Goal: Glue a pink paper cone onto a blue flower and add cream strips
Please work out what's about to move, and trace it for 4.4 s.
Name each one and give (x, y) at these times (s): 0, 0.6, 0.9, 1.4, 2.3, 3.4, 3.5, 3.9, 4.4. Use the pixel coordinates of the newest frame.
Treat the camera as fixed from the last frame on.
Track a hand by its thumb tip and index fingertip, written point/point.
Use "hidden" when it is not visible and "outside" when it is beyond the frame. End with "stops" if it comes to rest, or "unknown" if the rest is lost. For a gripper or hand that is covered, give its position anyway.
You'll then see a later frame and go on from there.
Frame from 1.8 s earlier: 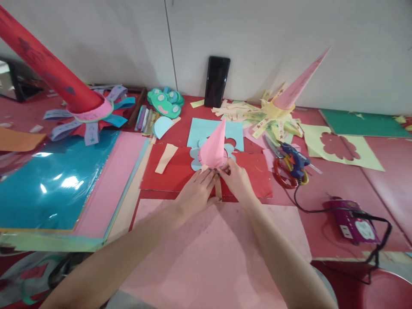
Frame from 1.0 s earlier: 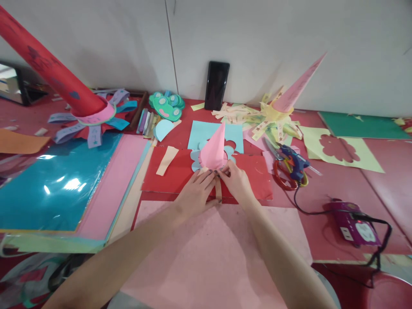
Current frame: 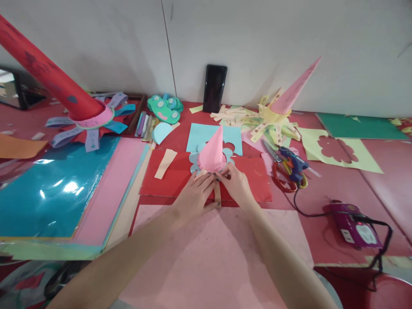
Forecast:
pink paper cone on blue flower base: (212, 154) (212, 154) (212, 154) (212, 154) (212, 154) (212, 154) (212, 154) (217, 152) (213, 142)
left hand: (219, 201)/(217, 182) (221, 200)/(216, 180) (221, 199)/(217, 180) (221, 200)/(218, 181) (221, 199)/(218, 180) (207, 144)/(209, 138) (210, 139)/(212, 132) (223, 129)/(219, 130) (212, 113)/(211, 114)
right hand: (218, 173)/(224, 176) (217, 173)/(223, 177) (216, 173)/(223, 177) (221, 172)/(224, 171) (223, 173)/(219, 172) (234, 166)/(232, 163) (236, 165)/(233, 162) (237, 163)/(234, 162) (253, 157)/(251, 154)

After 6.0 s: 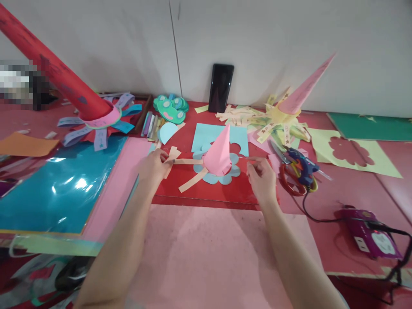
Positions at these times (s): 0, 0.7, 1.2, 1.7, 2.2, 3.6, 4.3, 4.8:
cream paper strip: (171, 157) (194, 164) (223, 175) (229, 179) (231, 185) (219, 190) stops
left hand: (172, 160)/(167, 159) (196, 161)/(192, 162) (212, 176)/(212, 179) (216, 179)/(212, 183) (217, 187)/(217, 193) (218, 190)/(214, 196) (220, 195)/(215, 198) (218, 191)/(212, 197)

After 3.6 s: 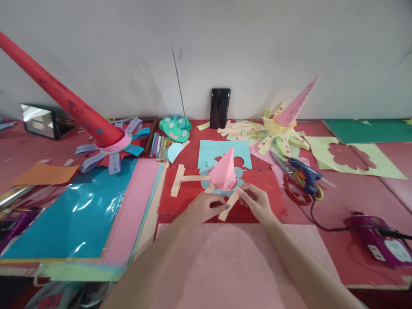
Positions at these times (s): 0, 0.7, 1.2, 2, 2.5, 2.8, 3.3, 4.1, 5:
cream paper strip: (229, 204) (230, 205) (230, 206) (209, 200) (208, 198) hidden hidden hidden hidden
blue hot glue gun: (305, 176) (305, 176) (305, 176) (308, 172) (311, 168) (335, 163) (265, 177) (256, 183) (255, 185)
left hand: (229, 205)/(225, 210) (231, 209)/(226, 212) (228, 206)/(223, 212) (205, 196)/(201, 202) (222, 210)/(223, 195) stops
right hand: (239, 189)/(238, 195) (237, 191)/(235, 195) (256, 182)/(252, 182) (309, 178)/(314, 183) (322, 180)/(318, 174) (342, 181)/(337, 175) (263, 188)/(274, 179) (261, 192)/(263, 184) (261, 192)/(261, 185)

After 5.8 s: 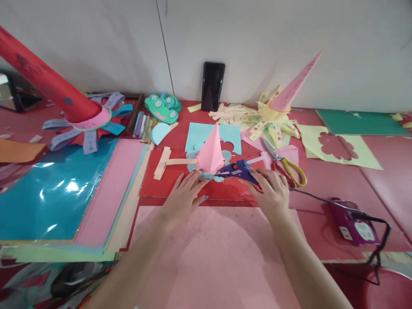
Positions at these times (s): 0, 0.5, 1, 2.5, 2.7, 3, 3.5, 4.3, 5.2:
cream paper strip: hidden (195, 183) (194, 183) (215, 186) (215, 186) (213, 188) stops
blue hot glue gun: (239, 170) (267, 164) (290, 159) stops
left hand: (205, 194)/(208, 181) (197, 185)/(203, 180) (199, 201)/(197, 195) (212, 206)/(216, 206) (213, 204)/(215, 205) (214, 204)/(214, 210) (213, 202)/(212, 211) (211, 195)/(213, 194) (208, 189)/(210, 180)

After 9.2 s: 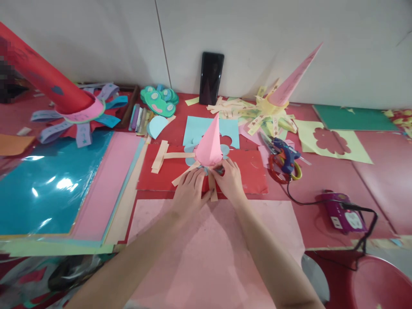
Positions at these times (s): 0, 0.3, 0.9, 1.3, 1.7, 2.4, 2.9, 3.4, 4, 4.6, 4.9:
left hand: (209, 187)/(208, 173) (209, 187)/(208, 174) (209, 187)/(208, 174) (209, 187)/(208, 175) (209, 187)/(208, 175) (209, 187)/(208, 175) (209, 187)/(208, 175) (209, 187)/(207, 175) (209, 187)/(208, 175) (209, 185)/(206, 172) (202, 160)/(196, 142)
right hand: (212, 168)/(215, 171) (212, 168)/(214, 171) (213, 168)/(215, 171) (214, 167)/(216, 171) (215, 165)/(217, 170) (211, 169)/(215, 172) (213, 169)/(217, 173) (215, 168)/(219, 172) (214, 166)/(218, 171) (233, 152)/(235, 162) (263, 148)/(252, 154)

